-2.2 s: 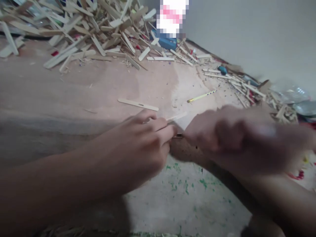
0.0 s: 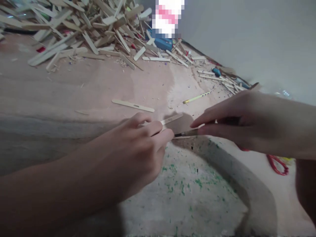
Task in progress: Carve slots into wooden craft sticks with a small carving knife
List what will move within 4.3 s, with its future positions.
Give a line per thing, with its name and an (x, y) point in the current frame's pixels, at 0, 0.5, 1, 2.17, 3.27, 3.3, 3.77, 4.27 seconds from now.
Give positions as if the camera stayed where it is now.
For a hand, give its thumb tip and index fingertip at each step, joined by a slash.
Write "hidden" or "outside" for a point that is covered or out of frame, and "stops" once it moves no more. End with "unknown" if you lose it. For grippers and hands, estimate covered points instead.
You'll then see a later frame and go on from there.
small wooden-handled carving knife: (202, 130) (196, 132) (198, 133) (197, 134) (198, 126) (199, 126) (197, 123) (199, 120)
wooden craft stick: (176, 138) (177, 138) (176, 138) (174, 138) hidden hidden (168, 152) (170, 151)
left hand: (156, 149)/(152, 158) (155, 153)/(146, 166) (147, 153)/(149, 161) (147, 153)/(153, 157) unknown
right hand: (195, 128)/(200, 145) (191, 137)/(193, 147) (197, 141)/(185, 135) (188, 142)/(213, 160) (193, 127)/(179, 125) (193, 126)/(179, 125) (191, 125)/(178, 124) (193, 121)/(187, 118)

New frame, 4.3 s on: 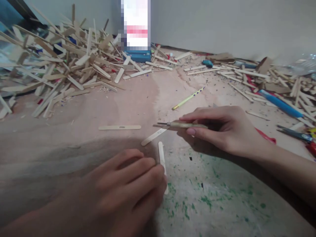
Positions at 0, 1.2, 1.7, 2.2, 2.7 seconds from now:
small wooden-handled carving knife: (189, 126) (218, 140) (221, 135) (224, 131) hidden
wooden craft stick: (163, 167) (172, 160) (169, 153) (166, 149) (191, 143)
left hand: (158, 182)/(162, 186) (167, 167)/(162, 170) unknown
right hand: (182, 129)/(177, 126) (232, 126)/(212, 139) unknown

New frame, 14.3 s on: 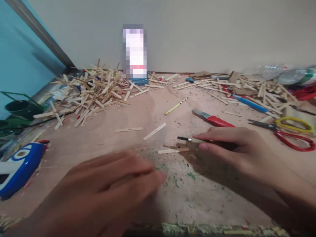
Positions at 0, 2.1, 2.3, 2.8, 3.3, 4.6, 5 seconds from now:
small wooden-handled carving knife: (203, 142) (191, 156) (192, 156) (191, 157) (191, 156) hidden (192, 156)
right hand: (197, 143)/(189, 143) (188, 157)/(183, 166) (189, 157)/(182, 160) (190, 159)/(183, 165) (192, 158)/(181, 156) unknown

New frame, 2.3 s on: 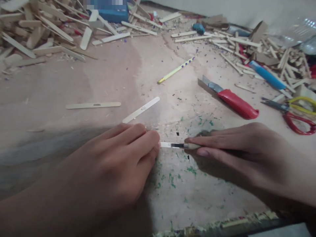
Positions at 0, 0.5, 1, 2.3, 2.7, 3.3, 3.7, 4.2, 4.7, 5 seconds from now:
left hand: (146, 155)/(149, 165) (152, 152)/(147, 172) (145, 152)/(147, 166) (145, 157)/(146, 164) (145, 155)/(145, 164) (145, 156)/(146, 164) (146, 155)/(144, 165) (144, 155)/(144, 164) (148, 156)/(145, 164) (148, 154)/(147, 162)
right hand: (193, 150)/(180, 151) (196, 153)/(182, 157) (198, 151)/(180, 146) unknown

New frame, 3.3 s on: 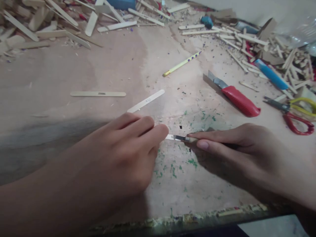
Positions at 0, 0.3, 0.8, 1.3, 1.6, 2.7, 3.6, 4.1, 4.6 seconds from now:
small wooden-handled carving knife: (198, 142) (197, 140) (197, 138) (198, 139) (198, 139) (199, 139) (199, 140) (209, 130) (198, 138)
wooden craft stick: (173, 138) (173, 137) (172, 137) (172, 138) (172, 137) (171, 137) (171, 138) (173, 137) (166, 143)
left hand: (149, 146)/(148, 155) (150, 146)/(146, 157) (149, 145)/(147, 156) (152, 147)/(148, 156) (153, 145)/(149, 153) (149, 146)/(150, 153) (169, 161)/(175, 153) (148, 147)/(156, 152) (165, 168)/(161, 176)
right hand: (191, 144)/(186, 158) (198, 146)/(182, 135) (198, 144)/(182, 137) unknown

